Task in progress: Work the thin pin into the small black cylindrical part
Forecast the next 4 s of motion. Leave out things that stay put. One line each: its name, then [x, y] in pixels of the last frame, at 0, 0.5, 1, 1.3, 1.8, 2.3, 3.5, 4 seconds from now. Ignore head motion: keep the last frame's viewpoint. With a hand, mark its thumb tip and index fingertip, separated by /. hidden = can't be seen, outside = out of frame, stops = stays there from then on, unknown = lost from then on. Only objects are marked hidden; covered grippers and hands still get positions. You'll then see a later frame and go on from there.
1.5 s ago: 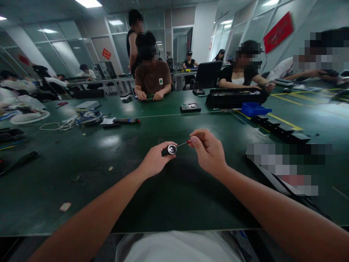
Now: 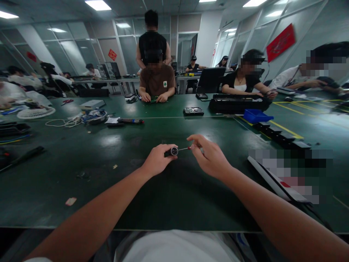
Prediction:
right hand: [192, 145]/[186, 141] [192, 145]/[189, 143] [195, 137]/[192, 140] [200, 133]/[196, 138] [189, 142]/[189, 144] [190, 146]/[185, 145] [190, 146]/[186, 143] [187, 148]/[187, 147]

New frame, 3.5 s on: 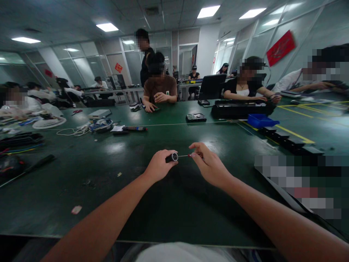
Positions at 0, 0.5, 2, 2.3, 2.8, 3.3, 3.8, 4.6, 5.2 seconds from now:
right hand: [193, 153]/[189, 150] [190, 155]/[190, 154] [196, 144]/[194, 147] [194, 145]/[192, 148] [191, 152]/[190, 153] [193, 152]/[187, 149] [192, 151]/[189, 149] [196, 143]/[195, 149] [194, 144]/[192, 149]

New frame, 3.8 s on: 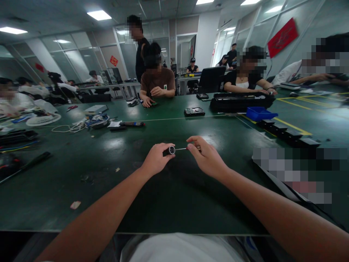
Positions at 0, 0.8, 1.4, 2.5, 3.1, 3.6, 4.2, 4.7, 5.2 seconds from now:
thin pin-like screwdriver with red handle: [185, 148] [188, 146] [187, 145] [186, 149] [185, 146] [189, 144] [190, 145] [192, 142] [195, 140]
black cylindrical connector with silver rim: [170, 151] [169, 150] [170, 150] [170, 151] [169, 151] [169, 150] [169, 152] [169, 150] [180, 154]
left hand: [173, 155]/[175, 146] [172, 155]/[174, 146] [174, 155]/[175, 146] [173, 156]/[176, 147] [173, 155]/[175, 146] [173, 155]/[174, 146] [172, 156]/[174, 149] [176, 153]/[173, 147] [186, 158]/[185, 153]
right hand: [190, 145]/[187, 143] [194, 137]/[193, 143] [192, 138]/[190, 143] [192, 142]/[186, 144] [191, 143]/[190, 141] [196, 136]/[196, 140] [198, 136]/[196, 141] [202, 134]/[199, 137] [206, 131]/[203, 135]

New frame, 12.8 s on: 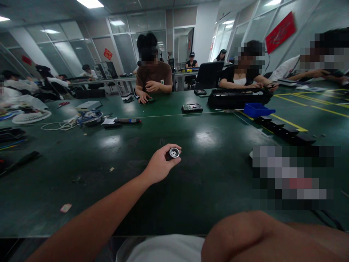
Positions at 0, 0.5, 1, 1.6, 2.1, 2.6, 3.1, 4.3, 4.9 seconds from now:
black cylindrical connector with silver rim: [173, 153] [173, 153] [171, 149] [166, 148] stops
left hand: [180, 160]/[181, 150] [180, 159]/[181, 149] [177, 156]/[177, 146] [170, 153]/[173, 142] stops

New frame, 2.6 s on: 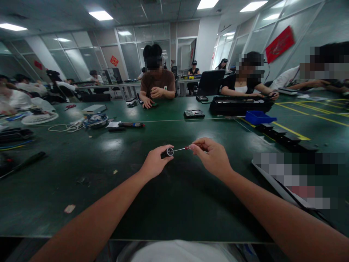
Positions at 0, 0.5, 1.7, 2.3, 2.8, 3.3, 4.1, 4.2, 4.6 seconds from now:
right hand: [190, 145]/[192, 147] [193, 147]/[188, 148] [190, 148]/[187, 142] [191, 147]/[188, 143] [191, 144]/[188, 148] [195, 138]/[192, 142] [193, 141]/[190, 143] [192, 141]/[190, 143] [190, 144]/[188, 147]

